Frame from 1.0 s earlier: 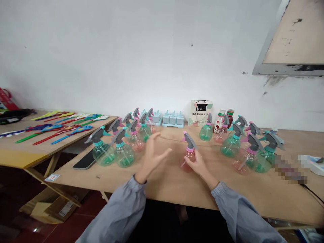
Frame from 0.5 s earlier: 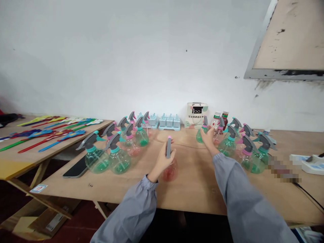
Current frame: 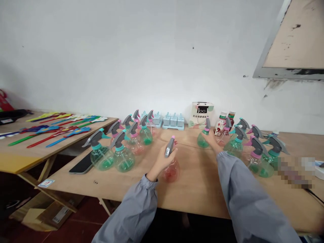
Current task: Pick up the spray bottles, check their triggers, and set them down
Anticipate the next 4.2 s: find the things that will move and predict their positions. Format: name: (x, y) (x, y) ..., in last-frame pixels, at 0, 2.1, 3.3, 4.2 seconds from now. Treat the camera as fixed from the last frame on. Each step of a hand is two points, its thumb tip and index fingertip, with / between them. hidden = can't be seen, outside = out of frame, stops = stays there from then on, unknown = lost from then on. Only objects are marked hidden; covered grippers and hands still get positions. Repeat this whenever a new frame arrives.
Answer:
pink spray bottle: (171, 165) (166, 164) (163, 139) (164, 125)
green spray bottle with pink trigger: (205, 136) (196, 158) stops
left hand: (178, 149)/(177, 142) (165, 145)/(165, 146) (165, 145)/(159, 137) (170, 131)/(168, 127)
right hand: (201, 132)/(205, 130) (194, 151)/(194, 149) stops

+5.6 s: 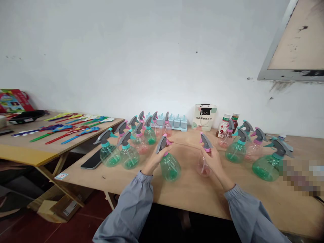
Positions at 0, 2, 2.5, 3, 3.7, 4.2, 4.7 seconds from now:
green spray bottle with pink trigger: (169, 163) (165, 163) (161, 154) (162, 139) (164, 134) stops
pink spray bottle: hidden (198, 160) (198, 161) (198, 161) (191, 162) (176, 164) (170, 167)
green spray bottle with teal trigger: (236, 148) (236, 148) (236, 148) (236, 148) (236, 148) (236, 148) (220, 152)
left hand: (170, 146)/(171, 140) (166, 146)/(168, 147) (167, 145)/(159, 132) (165, 141)/(159, 133) (191, 155)/(183, 139) (184, 151)/(179, 145) (172, 148)/(174, 144)

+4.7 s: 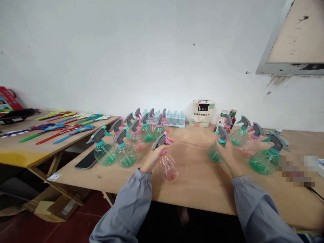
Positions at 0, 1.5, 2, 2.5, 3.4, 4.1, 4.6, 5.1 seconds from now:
pink spray bottle: (168, 164) (167, 164) (167, 167) (153, 149) (151, 148) (154, 140) (156, 137) (156, 137)
green spray bottle with teal trigger: (218, 148) (194, 154) (194, 155) (194, 154) (194, 155) (194, 155) (177, 165) (173, 166)
left hand: (169, 145)/(171, 141) (168, 148)/(171, 143) (167, 148)/(171, 144) (158, 136)/(160, 132) (158, 149)/(148, 141) (159, 143)/(148, 134) (184, 151)/(176, 138) (177, 151)/(175, 141)
right hand: (216, 139)/(217, 140) (193, 147)/(194, 146) (194, 147)/(194, 145) (194, 147)/(194, 145) (194, 146)/(194, 147) (193, 147)/(193, 147) (186, 158)/(186, 145) (218, 128)/(229, 126)

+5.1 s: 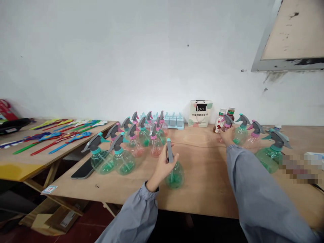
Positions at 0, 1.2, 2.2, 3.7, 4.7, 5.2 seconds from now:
green spray bottle with teal trigger: (174, 170) (170, 173) (167, 179) (146, 156) stops
pink spray bottle: (224, 130) (196, 159) (195, 160) (197, 160) (179, 168) (173, 172)
green spray bottle with teal trigger: (269, 157) (269, 157) (269, 157) (269, 157) (269, 157) (236, 155)
left hand: (177, 154)/(174, 144) (168, 151)/(169, 151) (164, 154)/(167, 151) (155, 148)/(132, 135) (183, 154)/(184, 145) (180, 153)/(180, 149)
right hand: (218, 128)/(229, 125) (195, 153)/(196, 151) (195, 154)/(196, 152) (195, 154)/(196, 151) (276, 154)/(303, 150) unknown

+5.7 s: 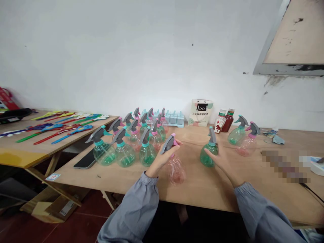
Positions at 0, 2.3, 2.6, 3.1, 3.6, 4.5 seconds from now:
pink spray bottle: (175, 165) (179, 164) (178, 164) (175, 153) (173, 149) (174, 122)
left hand: (180, 145)/(180, 145) (176, 136)/(176, 143) (179, 138)/(179, 144) (184, 139)/(179, 137) (184, 148)/(167, 130) (176, 129)/(173, 123)

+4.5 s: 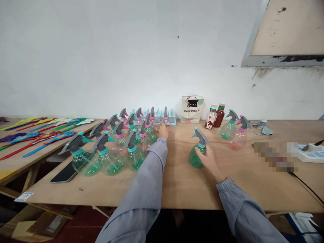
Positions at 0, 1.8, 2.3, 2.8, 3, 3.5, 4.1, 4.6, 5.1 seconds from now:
green spray bottle with teal trigger: (198, 153) (169, 168) (169, 171) (172, 170) (170, 171) (168, 169) (166, 147) (166, 147) (165, 132)
pink spray bottle: (238, 136) (201, 149) (197, 150) stops
left hand: (168, 128)/(163, 122) (170, 143)/(172, 142) (168, 147)/(171, 144) (167, 146)/(170, 146) (169, 147)/(172, 145) (169, 146)/(172, 145) (173, 135)/(169, 133) (170, 148)/(159, 139) (169, 133)/(163, 126)

